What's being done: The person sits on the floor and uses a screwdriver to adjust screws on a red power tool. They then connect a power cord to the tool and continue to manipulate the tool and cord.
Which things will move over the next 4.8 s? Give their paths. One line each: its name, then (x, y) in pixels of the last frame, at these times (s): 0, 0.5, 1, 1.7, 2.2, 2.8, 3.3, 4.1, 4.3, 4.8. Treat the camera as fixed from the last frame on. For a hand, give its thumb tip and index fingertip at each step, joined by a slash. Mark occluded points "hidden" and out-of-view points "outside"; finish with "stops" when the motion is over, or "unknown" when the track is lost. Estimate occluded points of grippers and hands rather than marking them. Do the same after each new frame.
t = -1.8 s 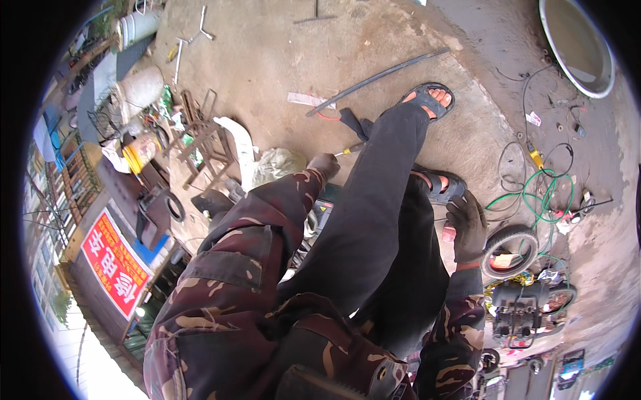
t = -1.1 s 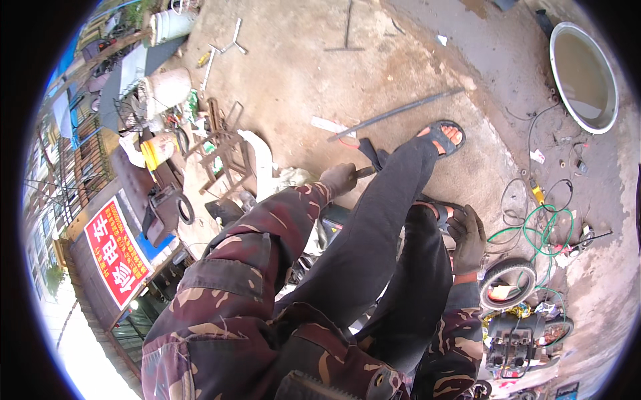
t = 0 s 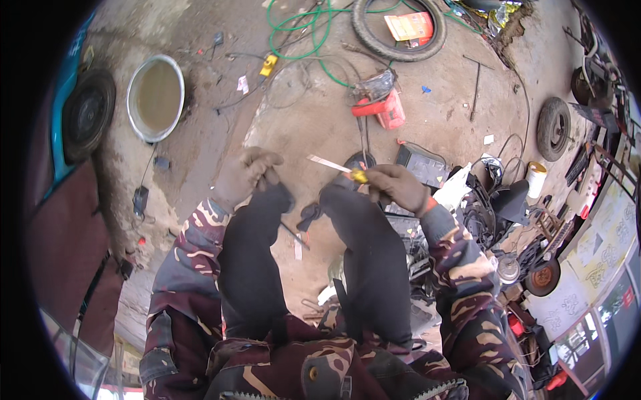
yellow and black handled screwdriver: (355, 175) (412, 117) (405, 112) (401, 103) (406, 94) (407, 94) (445, 153) (430, 166) (431, 160) (432, 149)
red power tool: (379, 102) (379, 107) (380, 107) (376, 105) (380, 105) (386, 100) (407, 124) (396, 123) stops
black power cord: (363, 145) (363, 145) (363, 145) (335, 84) (346, 91) (375, 157) (386, 173) (374, 174) (374, 173) (382, 171)
left hand: (275, 160)/(282, 166) (364, 119)/(369, 108) (371, 105)/(367, 99) (334, 68)/(327, 67) (360, 68)/(363, 51) (387, 115)/(386, 95) (399, 130)/(406, 116) (373, 128)/(379, 105) (373, 127)/(379, 108) (389, 125)/(388, 112)
right hand: (370, 172)/(361, 180) (407, 125)/(398, 127) (401, 120)/(393, 118) (390, 112)/(381, 110) (397, 99)/(389, 99) (402, 104)/(395, 99) (438, 152)/(432, 148) (419, 167)/(415, 156) (421, 161)/(417, 151) (424, 153)/(416, 144)

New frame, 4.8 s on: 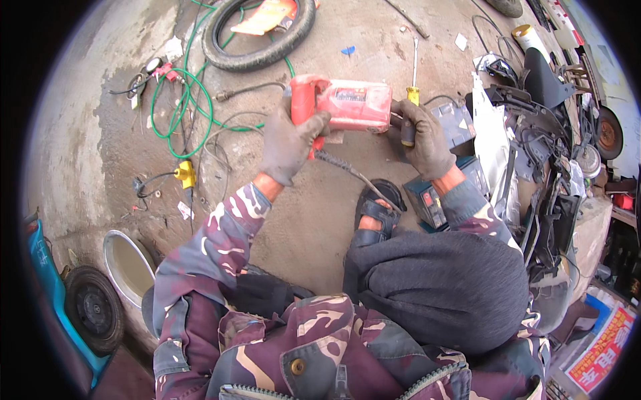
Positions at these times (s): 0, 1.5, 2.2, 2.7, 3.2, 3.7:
yellow and black handled screwdriver: (414, 94) (404, 127) (400, 125) (400, 123) (402, 113) (404, 99)
red power tool: (339, 105) (322, 83) (323, 88) (322, 87) (322, 87) (318, 82)
black power cord: (367, 182) (412, 134) (415, 136) (413, 135) (415, 138) (446, 150)
left hand: (327, 115)/(315, 104) (320, 81)/(322, 85) (330, 85)/(328, 86) (331, 83)/(329, 86) (333, 83)/(330, 84) (329, 80)/(323, 79)
right hand: (409, 108)/(391, 109) (410, 134)/(392, 142) (403, 132)/(398, 133) (401, 134)/(398, 130) (406, 125)/(402, 118) (430, 94)/(410, 98)

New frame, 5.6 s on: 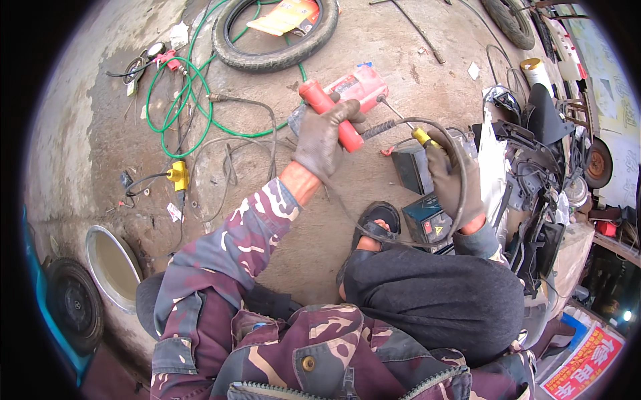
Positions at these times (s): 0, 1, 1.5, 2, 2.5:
black power cord: (463, 195) (468, 182) (468, 180) (470, 181) (465, 188)
left hand: (352, 103)/(344, 98) (343, 98)/(344, 99) (340, 95)/(343, 96) (348, 101)/(340, 96) (352, 105)/(337, 96)
right hand: (430, 150)/(429, 136) (444, 144)/(441, 136) (444, 141)/(449, 129) (440, 144)/(429, 147) (443, 147)/(444, 138)

